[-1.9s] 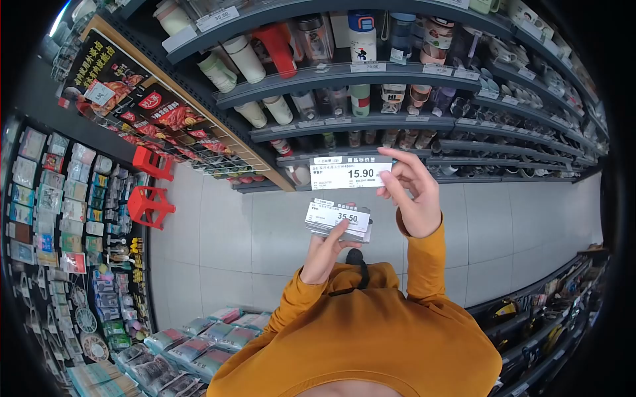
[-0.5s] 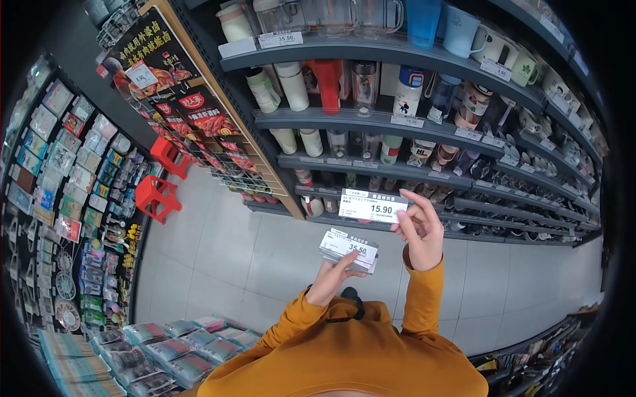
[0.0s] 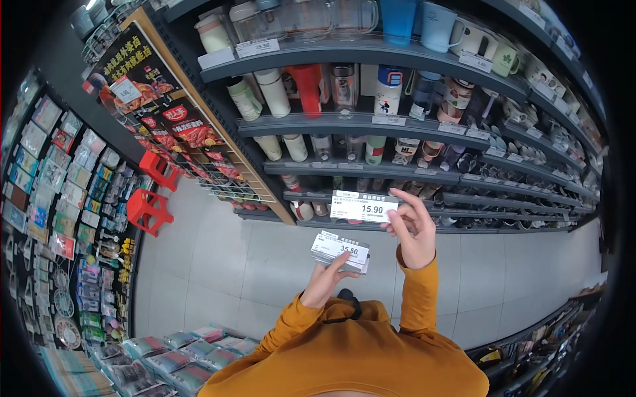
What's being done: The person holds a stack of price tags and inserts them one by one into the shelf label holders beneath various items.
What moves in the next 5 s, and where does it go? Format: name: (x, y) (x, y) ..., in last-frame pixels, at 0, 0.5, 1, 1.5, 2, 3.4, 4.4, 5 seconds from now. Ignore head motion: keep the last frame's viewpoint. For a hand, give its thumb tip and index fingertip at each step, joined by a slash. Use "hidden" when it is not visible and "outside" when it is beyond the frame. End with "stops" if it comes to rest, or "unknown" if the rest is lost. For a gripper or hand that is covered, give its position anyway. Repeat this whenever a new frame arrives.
white 15.90 price tag: (364, 207) (372, 209) (378, 213) (385, 215) (395, 219) (303, 129) (429, 194) (472, 217)
stack of white price tags: (341, 253) (346, 254) (346, 257) (348, 265) (356, 269) (284, 192) (383, 202) (455, 223)
white 35.50 price tag: (341, 249) (346, 251) (345, 253) (348, 262) (357, 267) (285, 190) (386, 200) (455, 221)
left hand: (346, 254)/(350, 245) (350, 256)/(356, 247) (349, 258)/(355, 249) (353, 265)/(358, 252) (362, 270)/(369, 259) (286, 189)/(298, 185) (390, 201)/(395, 198) (458, 220)/(461, 221)
right hand: (392, 215)/(393, 191) (401, 218)/(402, 196) (407, 222)/(409, 200) (413, 226)/(415, 204) (421, 230)/(423, 210) (315, 128)/(318, 110) (447, 205)/(452, 195) (482, 223)/(484, 223)

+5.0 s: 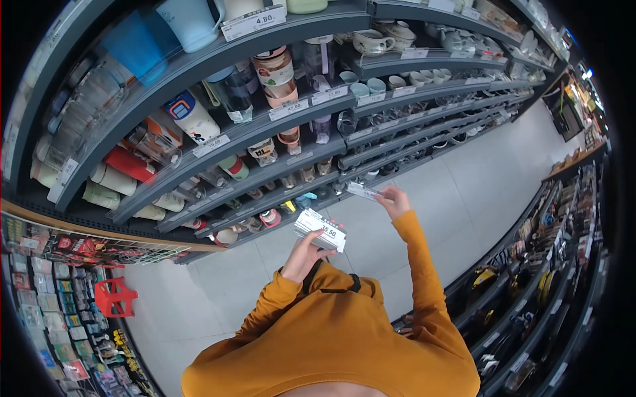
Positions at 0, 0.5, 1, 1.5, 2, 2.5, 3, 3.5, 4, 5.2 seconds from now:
white 15.90 price tag: (365, 192) (332, 144) stops
stack of white price tags: (321, 231) (286, 179) (278, 179) (279, 174) (291, 169) (324, 161) (389, 193) (409, 210) (425, 214) (428, 214)
white 35.50 price tag: (321, 228) (286, 177) (278, 176) (279, 171) (291, 167) (326, 153) (392, 176) (411, 189) (433, 192) (439, 195)
white 3.00 price tag: hidden hidden hidden hidden hidden hidden (389, 192) (409, 208) (427, 212) (429, 215)
left hand: (321, 229)/(333, 222) (286, 177)/(295, 168) (278, 177)/(284, 169) (277, 171)/(284, 163) (291, 164)/(298, 159) (329, 156)/(331, 152) (399, 184)/(398, 179) (417, 207)/(412, 193) (432, 213)/(428, 198) (437, 208)/(433, 196)
right hand: (377, 197)/(381, 194) (339, 140)/(339, 137) (338, 137)/(338, 135) (339, 140)/(336, 139) (342, 143)/(333, 134) (353, 155)/(353, 147) (415, 174)/(417, 173) (431, 188)/(434, 185) (451, 191)/(452, 176) (458, 200)/(468, 162)

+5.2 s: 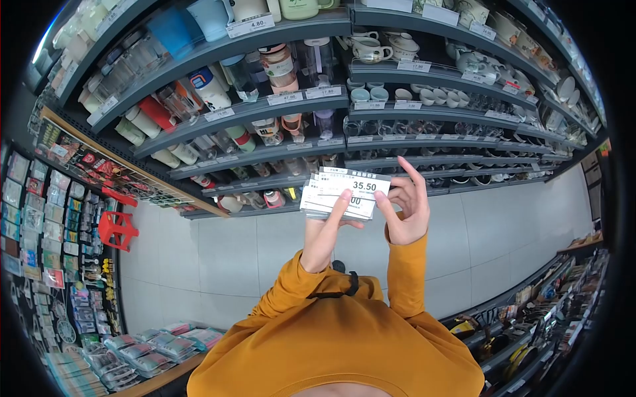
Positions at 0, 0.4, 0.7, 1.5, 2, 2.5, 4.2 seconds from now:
stack of white price tags: (337, 198) (328, 200) (304, 203) (296, 204) (284, 204) hidden hidden
white 35.50 price tag: (354, 184) (342, 185) (316, 187) (308, 187) (296, 189) (239, 198) (138, 214)
white 3.00 price tag: (339, 199) (329, 201) (306, 204) (298, 203) (285, 204) hidden hidden
left hand: (345, 194)/(351, 185) (334, 196)/(340, 187) (308, 198)/(315, 189) (299, 197)/(308, 188) (287, 198)/(296, 189) unknown
right hand: (377, 196)/(400, 161) (366, 198)/(389, 161) (341, 199)/(351, 166) (330, 199)/(340, 167) (317, 200)/(326, 169) (254, 207)/(257, 183) (144, 222)/(142, 207)

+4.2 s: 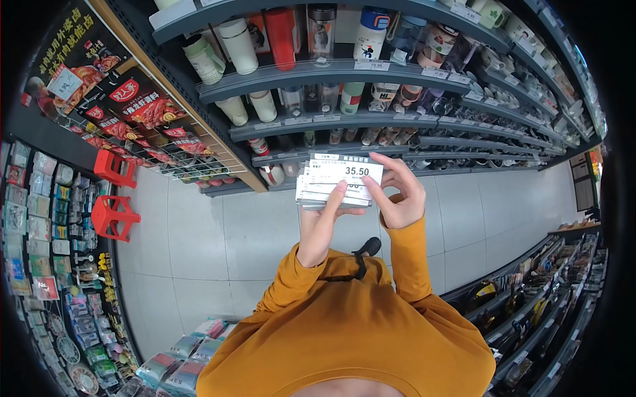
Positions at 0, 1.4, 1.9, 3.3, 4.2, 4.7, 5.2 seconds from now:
stack of white price tags: hidden (340, 191) (343, 192) (473, 184) (518, 199) (526, 151) (527, 135)
white 35.50 price tag: (346, 170) (351, 174) (352, 175) (468, 175) (529, 192) (537, 137) (530, 83)
white 3.00 price tag: hidden (343, 189) (346, 190) (474, 184) (519, 199) (527, 151) (527, 134)
right hand: (366, 183)/(372, 156) (372, 188)/(377, 161) (376, 189)/(380, 162) (493, 188)/(500, 170) (540, 201)/(542, 197) (548, 144)/(548, 142) (539, 90)/(539, 87)

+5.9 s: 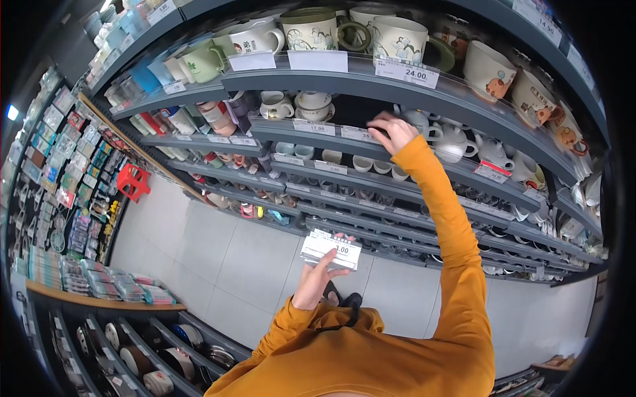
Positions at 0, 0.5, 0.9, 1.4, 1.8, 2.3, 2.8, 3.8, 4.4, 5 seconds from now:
stack of white price tags: (331, 251) (336, 254) (302, 285) (215, 313) (239, 327) (393, 389) (480, 376) (547, 292) (551, 303) (574, 287)
white 3.00 price tag: (332, 248) (341, 242) (314, 273) (229, 301) (261, 321) (407, 378) (484, 371) (562, 235) (548, 235) (548, 237)
white 5.90 price tag: hidden hidden hidden (216, 313) (241, 328) (394, 390) (473, 355) (547, 291) (551, 301) (576, 282)
left hand: (334, 251)/(338, 236) (339, 253)/(348, 243) (306, 288)/(319, 276) (217, 314)/(227, 306) (241, 329)/(251, 321) (396, 396)/(407, 387) (485, 379)/(487, 373) (551, 293)/(548, 285) (555, 301)/(549, 295) (577, 284)/(575, 280)
right hand: (374, 130)/(374, 125) (384, 243)/(377, 239) (337, 285)/(342, 275) (238, 316)/(240, 309) (270, 340)/(277, 332) (419, 391)/(428, 384) (491, 382)/(499, 373) (568, 240)/(567, 237) (556, 238)/(554, 235) (580, 281)/(578, 275)

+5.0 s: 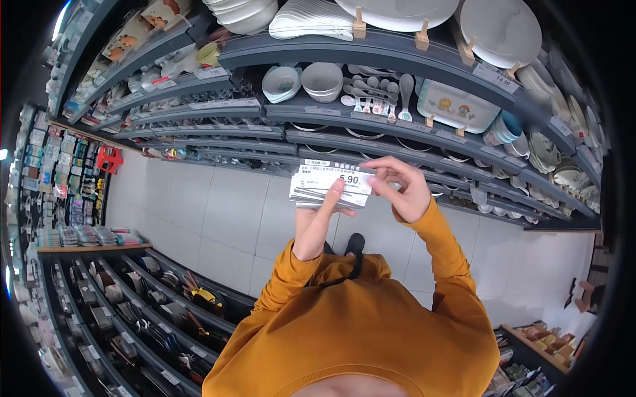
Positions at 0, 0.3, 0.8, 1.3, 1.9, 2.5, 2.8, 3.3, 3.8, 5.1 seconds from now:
stack of white price tags: (329, 189) (312, 196) (200, 228) (138, 241) (141, 248) (183, 262) (195, 267) (199, 266) (222, 269) (246, 222)
white 5.90 price tag: (336, 178) (321, 183) (204, 219) (139, 234) (142, 239) (186, 254) (198, 258) (205, 256) (232, 252) (278, 193)
left hand: (338, 184)/(341, 174) (321, 194)/(328, 181) (202, 231)/(210, 216) (138, 243)/(141, 232) (141, 249)/(145, 240) (186, 263)/(190, 253) (198, 268)/(202, 257) (203, 267)/(207, 255) (223, 270)/(231, 250) (244, 225)/(266, 204)
right hand: (373, 181)/(364, 168) (353, 192)/(348, 171) (221, 232)/(219, 212) (146, 244)/(143, 229) (152, 251)/(148, 235) (202, 268)/(197, 249) (214, 273)/(209, 253) (223, 271)/(217, 251) (257, 274)/(257, 251) (298, 225)/(309, 197)

